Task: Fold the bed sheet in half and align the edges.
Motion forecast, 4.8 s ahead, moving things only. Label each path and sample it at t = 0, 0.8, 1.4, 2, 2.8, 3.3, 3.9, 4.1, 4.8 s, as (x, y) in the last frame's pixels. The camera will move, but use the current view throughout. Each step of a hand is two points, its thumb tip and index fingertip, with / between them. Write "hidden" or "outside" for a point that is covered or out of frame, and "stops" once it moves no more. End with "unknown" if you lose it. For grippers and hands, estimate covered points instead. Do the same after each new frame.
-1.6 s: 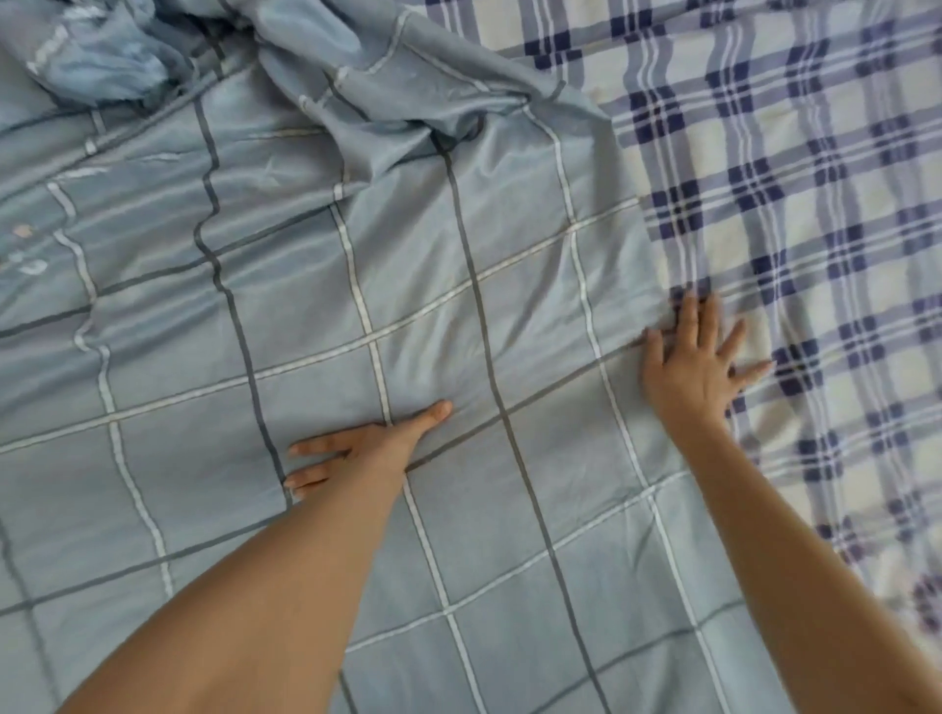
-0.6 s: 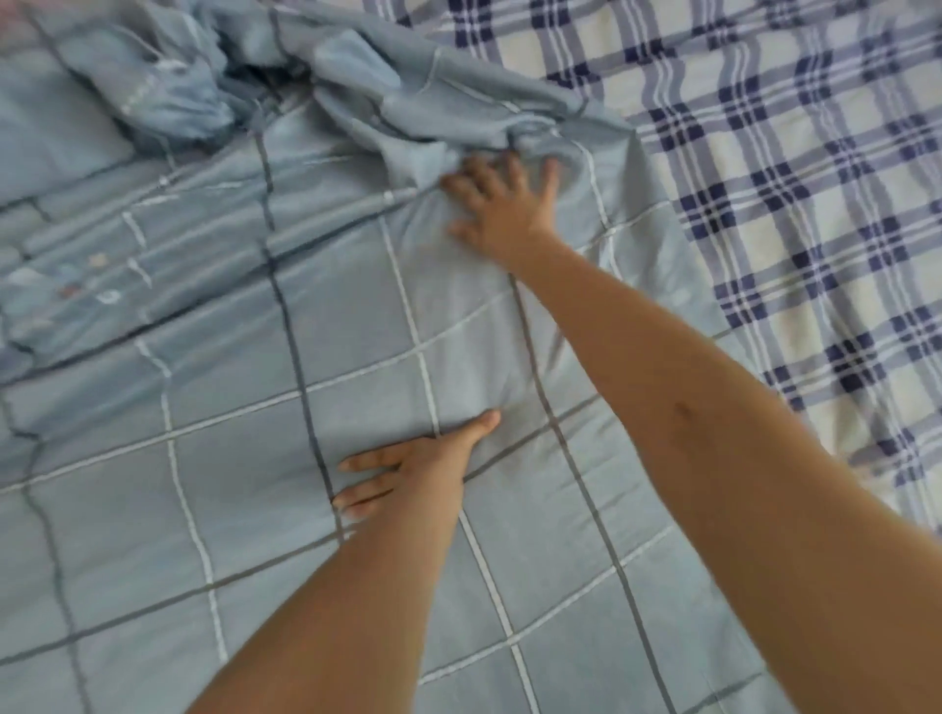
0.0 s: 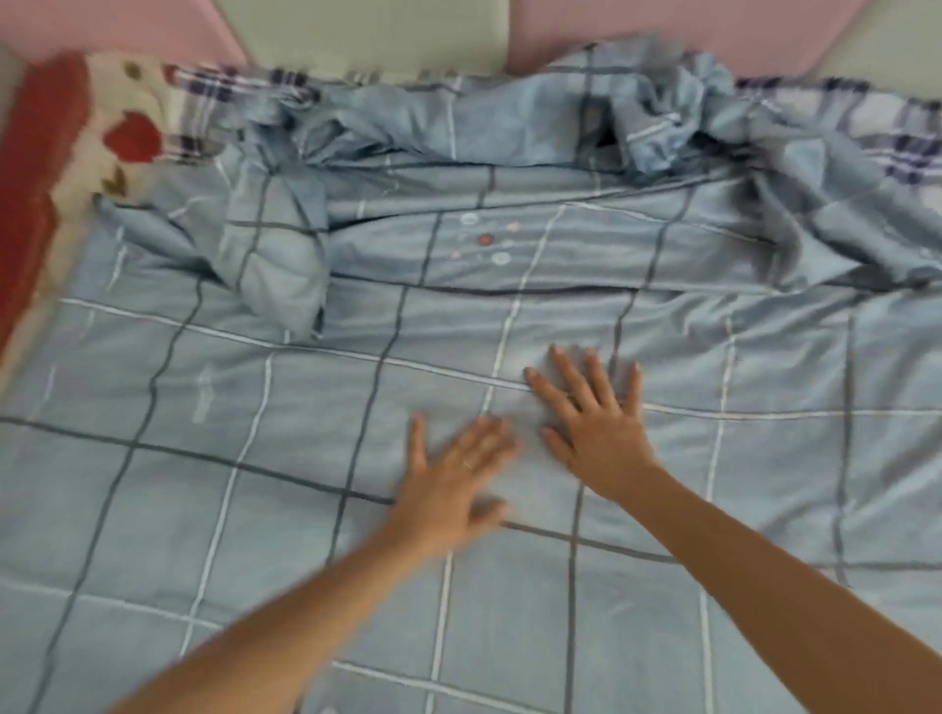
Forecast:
blue-gray checked bed sheet: (471, 383) (394, 301) (410, 293) (426, 409) (475, 460) (476, 655) outside outside outside
left hand: (516, 510)/(523, 444) (332, 175)/(322, 120) (386, 225)/(359, 151) (388, 466)/(374, 400) (392, 466)/(373, 407) outside/(467, 712) outside outside outside
right hand: (554, 429)/(548, 374) (524, 316)/(547, 288) (520, 306)/(542, 280) (520, 321)/(538, 289) (512, 561)/(511, 492) (510, 574)/(506, 504) outside outside outside

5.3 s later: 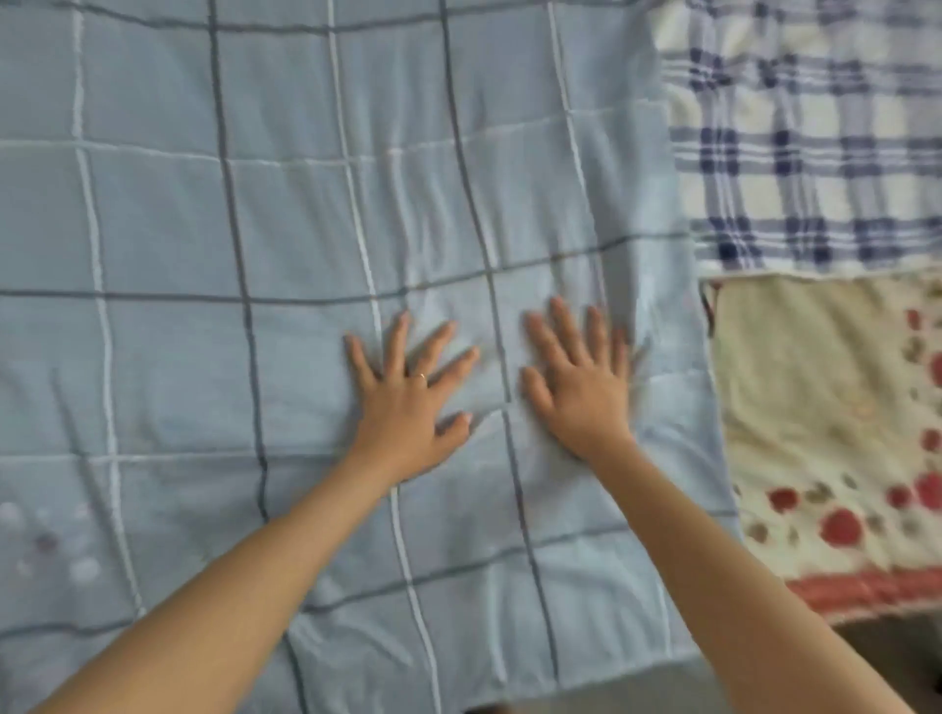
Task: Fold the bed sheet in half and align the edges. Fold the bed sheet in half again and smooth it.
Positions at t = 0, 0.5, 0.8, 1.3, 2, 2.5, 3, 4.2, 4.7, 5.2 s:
blue-gray checked bed sheet: (339, 309) (384, 393) (225, 417) hidden hidden hidden hidden hidden hidden hidden
left hand: (457, 402)/(456, 336) outside outside outside unknown
right hand: (505, 356)/(510, 303) (694, 648)/(701, 652) outside/(795, 712) unknown

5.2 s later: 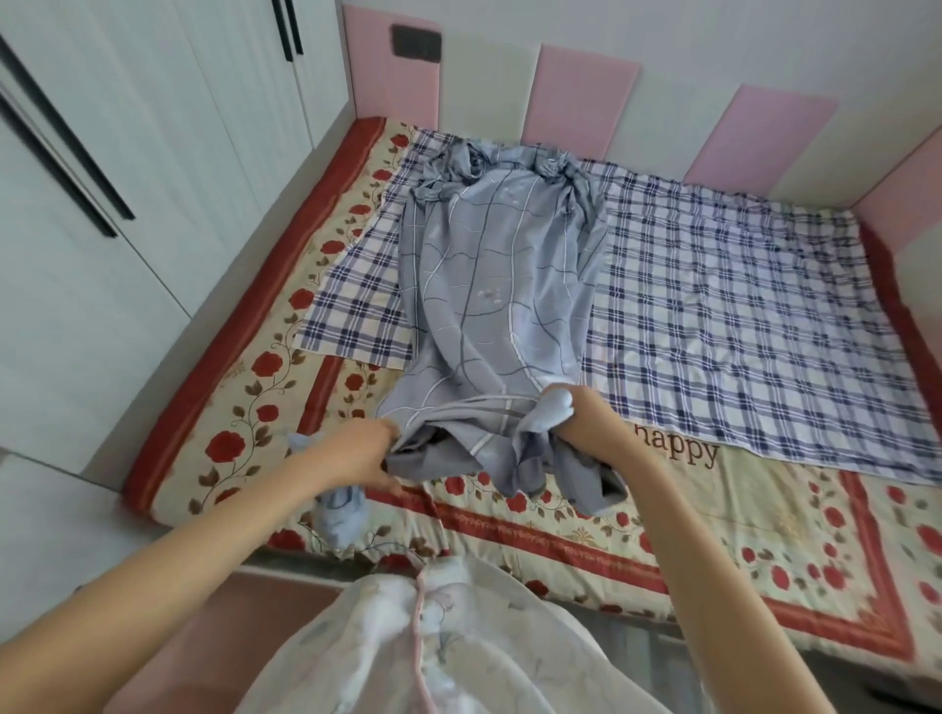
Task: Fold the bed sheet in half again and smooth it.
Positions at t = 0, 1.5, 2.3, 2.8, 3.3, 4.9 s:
blue-gray checked bed sheet: (497, 317) (455, 315) (487, 411) (461, 502) (455, 508) outside
left hand: (393, 485)/(385, 455) (344, 416)/(358, 365) (337, 443)/(353, 432) (299, 621)/(305, 643) outside/(317, 700) unknown
right hand: (540, 425)/(536, 416) (548, 400)/(569, 433) (687, 497)/(690, 479) outside outside unknown

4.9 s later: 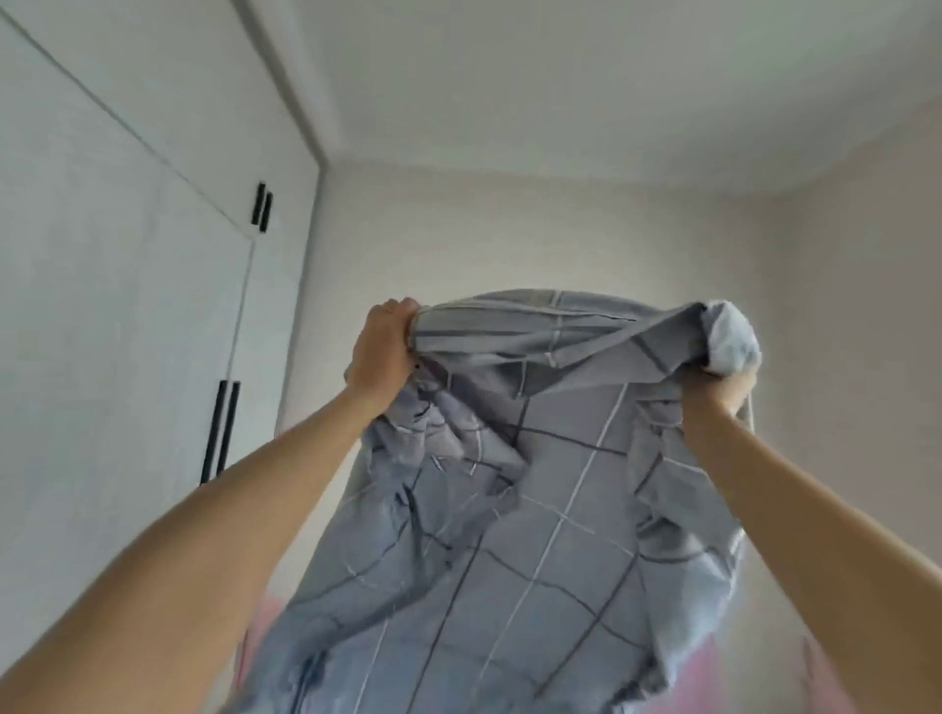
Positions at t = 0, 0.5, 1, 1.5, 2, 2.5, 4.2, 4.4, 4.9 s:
blue-gray checked bed sheet: (530, 515) (567, 606) outside outside outside outside (608, 662) (573, 533) (558, 692)
left hand: (407, 340)/(420, 327) (394, 465)/(419, 455) outside outside unknown

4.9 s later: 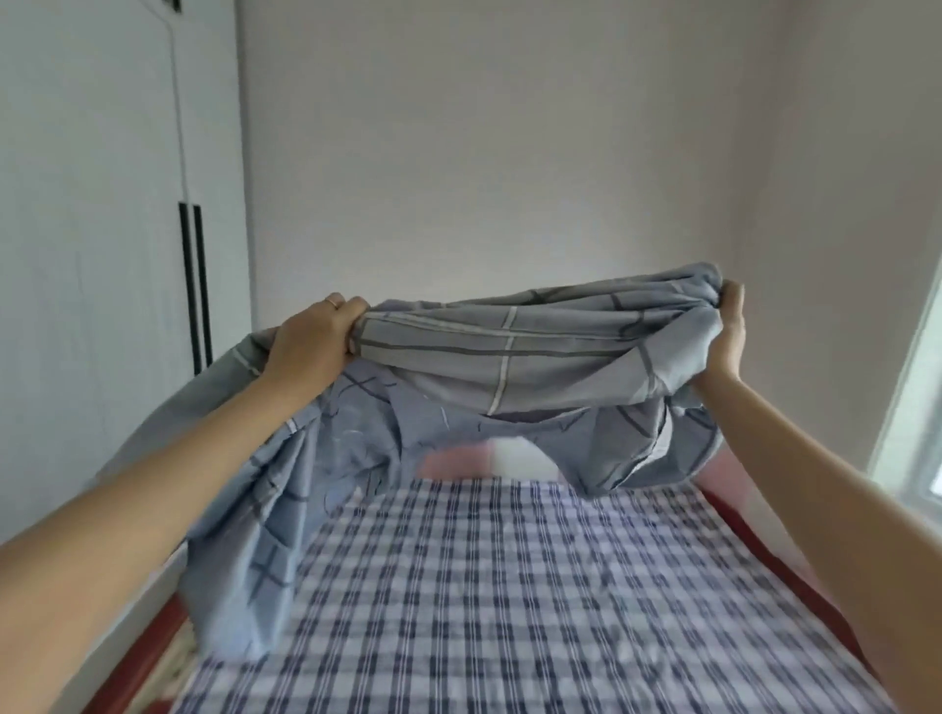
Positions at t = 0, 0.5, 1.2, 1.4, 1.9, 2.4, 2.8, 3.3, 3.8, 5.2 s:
blue-gray checked bed sheet: (471, 397) (465, 628) outside outside outside outside outside outside outside outside
left hand: (349, 333)/(357, 311) (307, 701)/(352, 673) outside outside outside outside outside outside outside outside
right hand: (713, 285)/(695, 287) (668, 615)/(644, 626) outside outside outside outside outside outside outside (623, 713)/(647, 706)

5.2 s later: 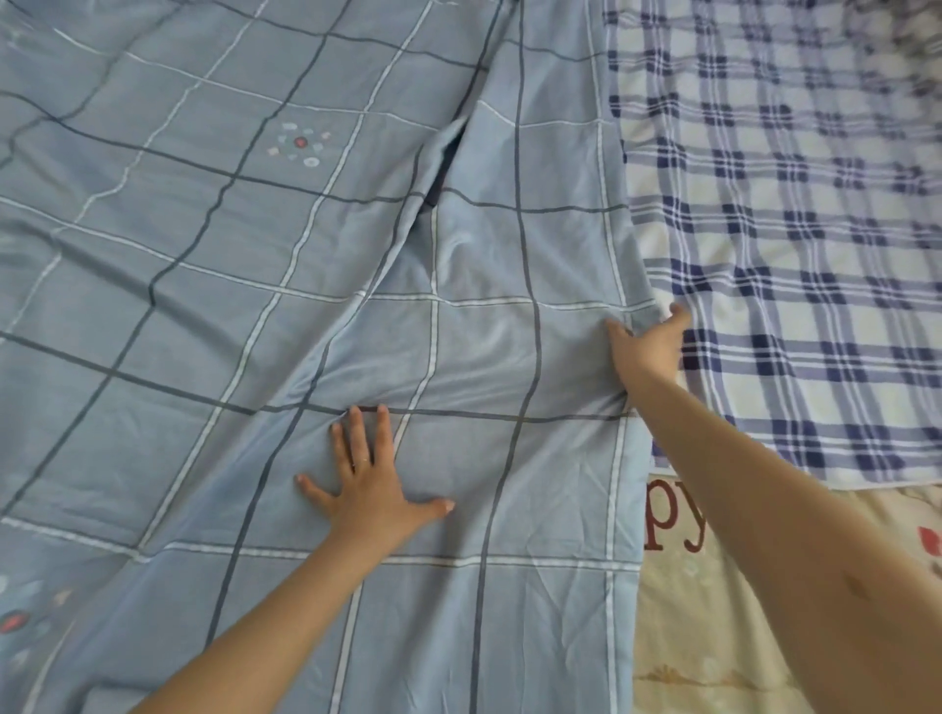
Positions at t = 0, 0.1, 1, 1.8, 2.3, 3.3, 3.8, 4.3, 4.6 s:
blue-gray checked bed sheet: (339, 339) (333, 332) (372, 380) (364, 454) (383, 462) (416, 304) (383, 308) (398, 187) (405, 152)
left hand: (458, 508)/(377, 406) (457, 529)/(376, 412) (475, 535)/(378, 398) (431, 535)/(424, 487) (578, 633)/(564, 587) (615, 441)/(451, 406) (592, 414)/(432, 403) (383, 222)/(344, 257) (380, 219)/(348, 256)
right hand: (615, 315)/(669, 306) (609, 306)/(655, 297) (605, 447)/(600, 431) (637, 544)/(637, 554) (675, 580)/(670, 570) (646, 329)/(635, 302) (538, 241)/(540, 191) (546, 141)/(571, 122) (553, 146)/(574, 125)

